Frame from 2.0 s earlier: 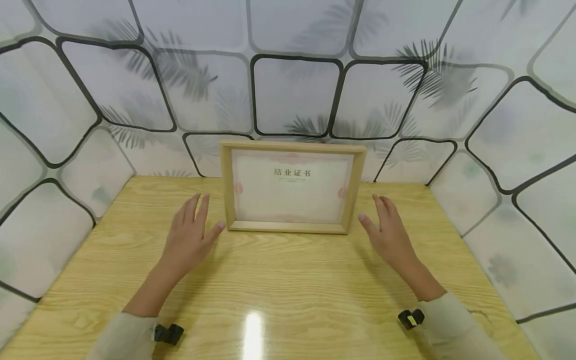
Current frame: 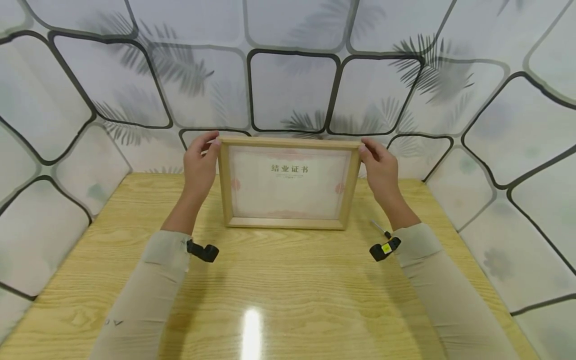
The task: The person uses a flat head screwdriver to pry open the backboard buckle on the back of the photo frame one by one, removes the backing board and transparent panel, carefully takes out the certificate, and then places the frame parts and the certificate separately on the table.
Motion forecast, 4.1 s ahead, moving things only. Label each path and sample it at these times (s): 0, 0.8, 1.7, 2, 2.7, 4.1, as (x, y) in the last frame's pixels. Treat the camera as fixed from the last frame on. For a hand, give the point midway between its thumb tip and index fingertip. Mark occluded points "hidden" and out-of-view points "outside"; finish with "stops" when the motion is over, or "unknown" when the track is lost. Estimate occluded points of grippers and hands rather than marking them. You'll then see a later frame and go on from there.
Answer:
wooden photo frame with black backing: (288, 184) (290, 177) (291, 183) (291, 187) (293, 213) (291, 235)
left hand: (219, 135) (221, 135) (215, 153) (213, 161) (211, 210) (222, 262)
right hand: (360, 142) (364, 141) (370, 160) (374, 168) (380, 213) (366, 264)

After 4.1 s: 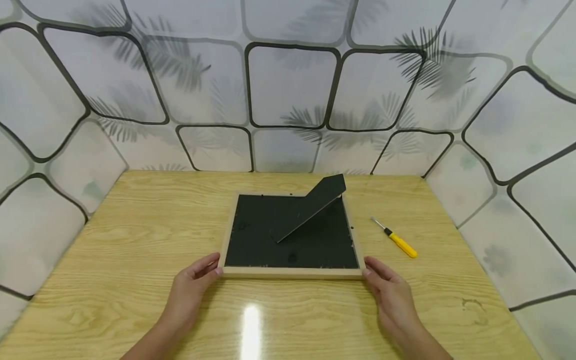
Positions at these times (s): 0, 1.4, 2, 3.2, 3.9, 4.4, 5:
left hand: (221, 260) (223, 261) (223, 261) (216, 229) (218, 238) (221, 227) (228, 219)
right hand: (366, 261) (359, 224) (351, 218) (360, 242) (358, 216) (355, 226) (351, 251)

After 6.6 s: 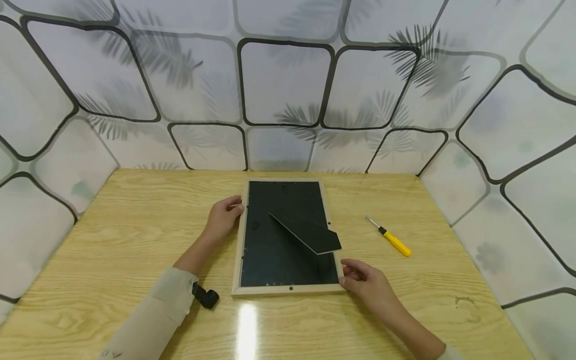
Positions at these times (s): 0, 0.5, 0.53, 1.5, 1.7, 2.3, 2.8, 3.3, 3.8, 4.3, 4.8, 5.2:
left hand: (242, 201) (239, 218) (238, 219) (238, 226) stops
right hand: (339, 269) (339, 264) (339, 262) (316, 239) (314, 247) (312, 260) (314, 261) (321, 253) (367, 229) (390, 231) (392, 242) (393, 243)

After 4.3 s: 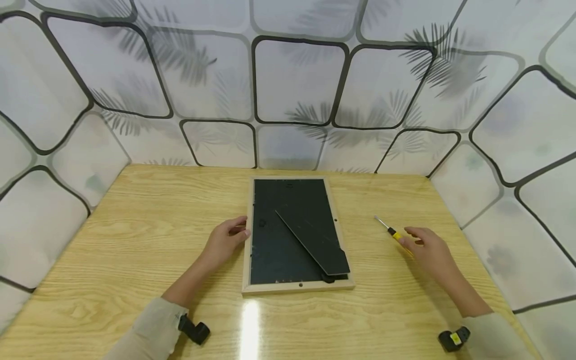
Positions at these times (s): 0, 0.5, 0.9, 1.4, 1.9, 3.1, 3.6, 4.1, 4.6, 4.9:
yellow-handled flat head screwdriver: (397, 236) (397, 236) (397, 237) (382, 229) (344, 227) (291, 252) (287, 254) stops
right hand: (400, 233) (401, 244) (402, 244) (386, 235) (351, 234) (299, 255) (294, 256) (291, 253) stops

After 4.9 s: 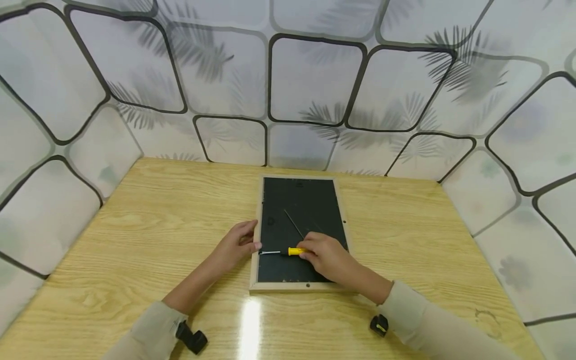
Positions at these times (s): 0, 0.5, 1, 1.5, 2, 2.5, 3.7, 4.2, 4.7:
wooden photo frame with black backing: (301, 229) (301, 228) (300, 227) (299, 219) (302, 213) (301, 212) (303, 210) (298, 246) (300, 226)
yellow-handled flat head screwdriver: (292, 251) (292, 251) (290, 248) (284, 243) (278, 240) (266, 237) (268, 232) (284, 234) (297, 235)
right hand: (297, 253) (297, 252) (294, 250) (288, 246) (277, 242) (264, 241) (266, 233) (290, 228) (305, 232)

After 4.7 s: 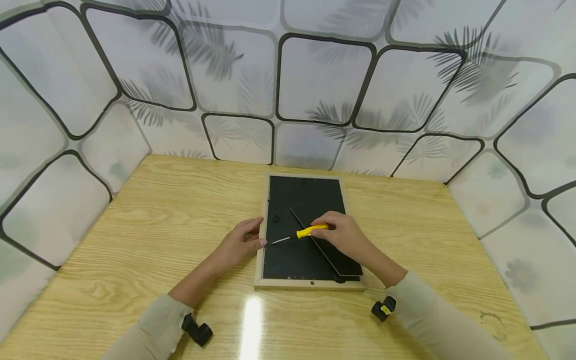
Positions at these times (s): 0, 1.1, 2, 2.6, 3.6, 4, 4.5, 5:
yellow-handled flat head screwdriver: (302, 233) (315, 214) (299, 200) (296, 200) (297, 199) (297, 201) stops
right hand: (311, 230) (323, 215) (306, 202) (303, 202) (304, 199) (303, 202) stops

